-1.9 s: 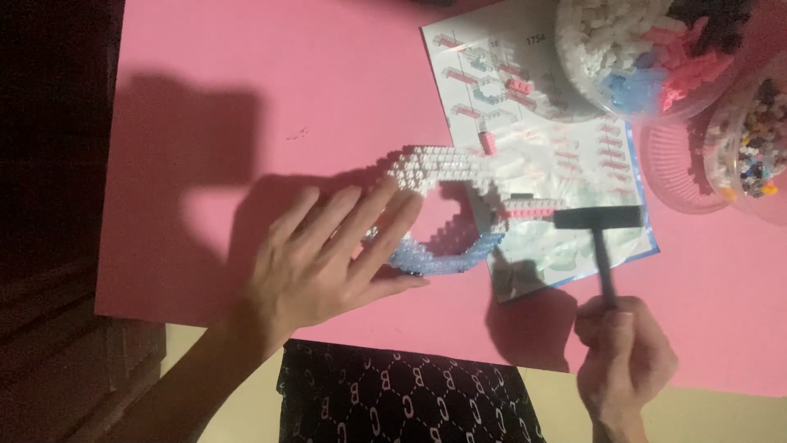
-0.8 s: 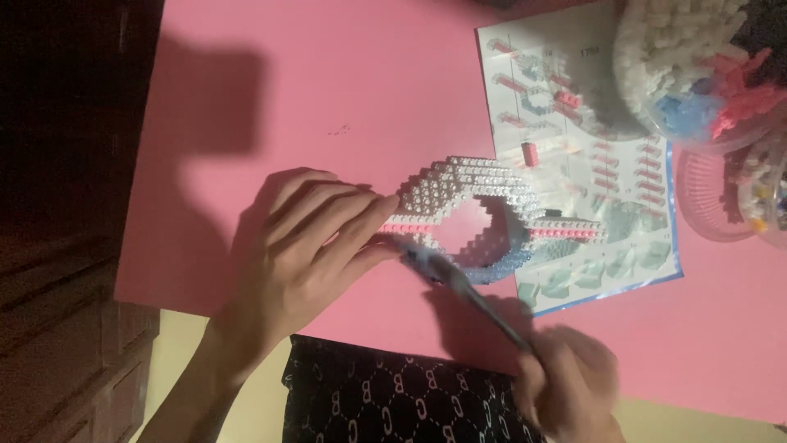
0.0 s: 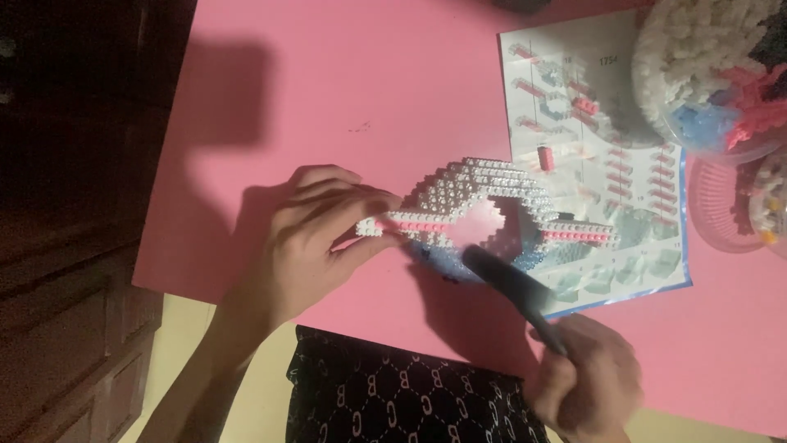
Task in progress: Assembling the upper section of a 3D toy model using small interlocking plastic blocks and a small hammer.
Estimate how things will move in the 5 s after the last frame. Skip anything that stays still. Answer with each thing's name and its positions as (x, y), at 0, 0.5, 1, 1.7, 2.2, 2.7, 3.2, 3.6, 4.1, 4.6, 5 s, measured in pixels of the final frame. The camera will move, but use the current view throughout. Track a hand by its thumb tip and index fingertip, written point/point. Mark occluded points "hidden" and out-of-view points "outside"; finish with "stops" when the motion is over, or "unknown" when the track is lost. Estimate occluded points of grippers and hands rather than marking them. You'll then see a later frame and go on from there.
white, blue and pink block model: (482, 221) (482, 220) (483, 223) (481, 221) (499, 241) (485, 239) (482, 248) (500, 249) (505, 236) (498, 236) (495, 236)
small black hammer: (531, 311) (517, 316) (525, 327) (548, 302) (699, 228) (520, 263) (730, 251) (737, 241) (521, 293) (504, 335) (487, 304)
left hand: (399, 238)/(388, 218) (397, 240)/(391, 209) (392, 233)/(386, 197) (393, 236)/(389, 203) (424, 244)/(410, 215) (408, 256)/(402, 225) (407, 247)/(360, 280) (431, 271)/(410, 285) (419, 262)/(416, 269) (403, 257)/(411, 269) (403, 263)/(413, 274)
right hand: (559, 331)/(558, 325) (536, 337)/(529, 330) (531, 343)/(526, 334) (539, 358)/(533, 346) (724, 331)/(651, 339) (576, 329)/(553, 330) (715, 336)/(662, 337) (730, 316)/(670, 324) (580, 342)/(571, 333) (539, 359)/(549, 349) (538, 379)/(551, 369)

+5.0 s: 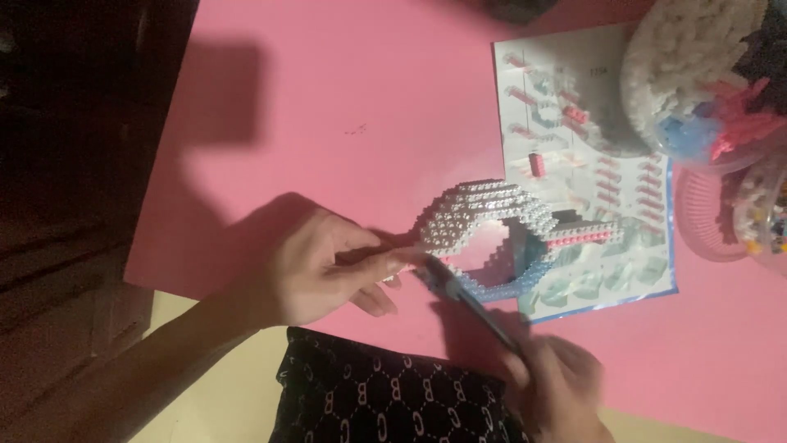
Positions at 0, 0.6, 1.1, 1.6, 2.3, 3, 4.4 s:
small black hammer: (477, 309) (487, 330) (479, 304) (477, 349) (477, 385) (526, 353) (616, 336)
left hand: (394, 265)/(403, 277) (396, 259)/(398, 278) (397, 256)/(407, 272) (390, 215)/(393, 263) (391, 242)/(378, 279) (395, 244)/(403, 260) (399, 263)/(408, 268)
right hand: (526, 384)/(538, 375) (514, 376)/(525, 376) (513, 365)/(527, 367) (489, 360)/(501, 347) (492, 372)/(509, 355) (510, 375)/(519, 361) (605, 358)/(596, 370)

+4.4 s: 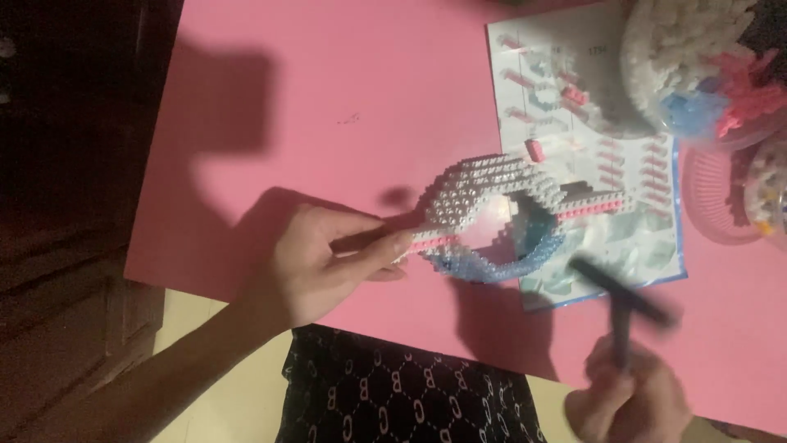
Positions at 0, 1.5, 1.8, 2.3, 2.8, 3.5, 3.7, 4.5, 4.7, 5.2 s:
white, blue and pink block model: (492, 220) (514, 242) (514, 252) (484, 215) (488, 215) (475, 212) (474, 216) (465, 217) stops
small black hammer: (621, 316) (688, 215) (639, 181) (597, 130) (501, 301) (472, 303) (491, 313) (520, 343) (484, 331) (483, 336)
left hand: (398, 247)/(407, 253) (398, 284)/(413, 270) (458, 308)/(452, 188) (430, 248)/(453, 211) (446, 248)/(441, 220) (440, 251)/(429, 215) (437, 257)/(427, 223) stops
right hand: (610, 338)/(602, 352) (685, 292)/(647, 296) (620, 253)/(607, 271) (621, 221)/(595, 218) (548, 351)/(543, 345) (524, 356)/(523, 351) (534, 356)/(529, 353) (530, 359)/(528, 358) (511, 353)/(509, 353) (507, 361)/(515, 357)

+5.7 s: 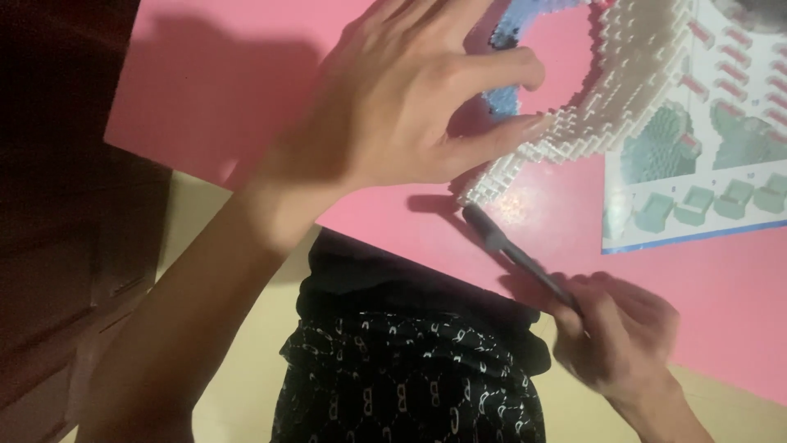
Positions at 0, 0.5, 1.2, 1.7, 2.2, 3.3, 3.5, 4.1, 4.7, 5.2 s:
white, blue and pink block model: (575, 69) (577, 68) (580, 66) (565, 77) (570, 76) (625, 35) (640, 89) (612, 47) (588, 70) (587, 74)
small black hammer: (516, 255) (558, 267) (627, 276) (539, 216) (626, 235) (760, 180) (760, 173) (630, 232) (533, 249) (580, 277)
left hand: (523, 135)/(509, 86) (519, 129)/(511, 85) (519, 135)/(512, 89) (517, 132)/(509, 90) (518, 135)/(518, 91) (544, 91)/(549, 81) (530, 109)/(537, 126) (539, 149)/(541, 132) (529, 93)/(560, 55) (525, 98)/(554, 62)
right hand: (566, 297)/(577, 298) (591, 297)/(589, 289) (612, 295)/(614, 290) (586, 282)/(590, 276) (637, 297)/(626, 299) (748, 268)/(692, 268) (745, 265)/(692, 263) (667, 299)/(639, 295) (581, 298)/(589, 294) (595, 302)/(599, 291)

